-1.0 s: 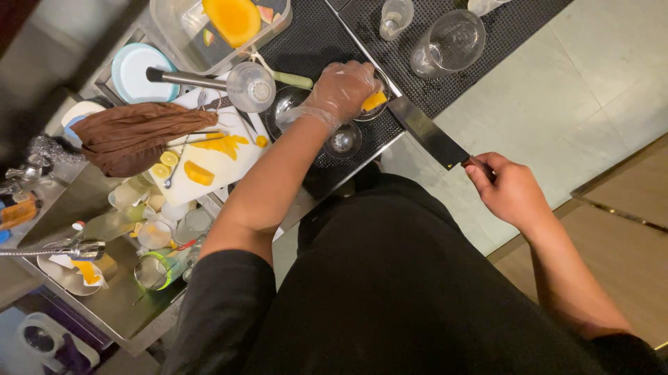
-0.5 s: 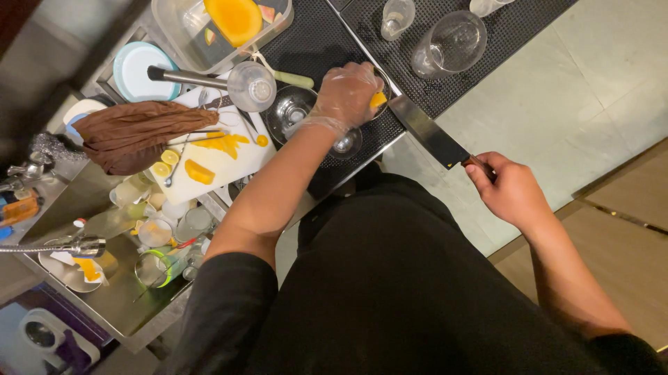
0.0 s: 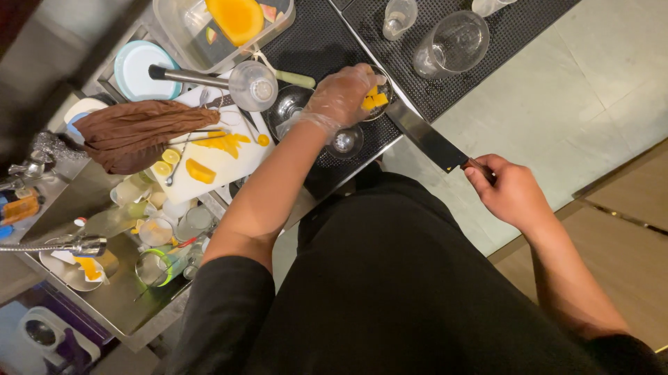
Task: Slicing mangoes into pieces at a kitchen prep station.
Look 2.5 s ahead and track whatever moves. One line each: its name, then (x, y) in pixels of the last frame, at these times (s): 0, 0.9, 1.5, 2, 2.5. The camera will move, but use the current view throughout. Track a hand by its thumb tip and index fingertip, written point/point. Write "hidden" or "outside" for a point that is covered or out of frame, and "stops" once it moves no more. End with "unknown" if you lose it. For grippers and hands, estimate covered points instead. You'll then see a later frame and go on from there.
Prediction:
cleaver with dark handle: (436, 143) (426, 120) (451, 146) (453, 140) (455, 133)
left hand: (367, 108)/(379, 82) (237, 163)/(224, 152) (362, 69)/(357, 69) (357, 73)/(347, 67) (359, 74)/(354, 73)
right hand: (468, 170)/(472, 165) (462, 151)/(470, 145) (481, 182)/(487, 178) (487, 175)/(491, 171) (489, 167)/(494, 164)

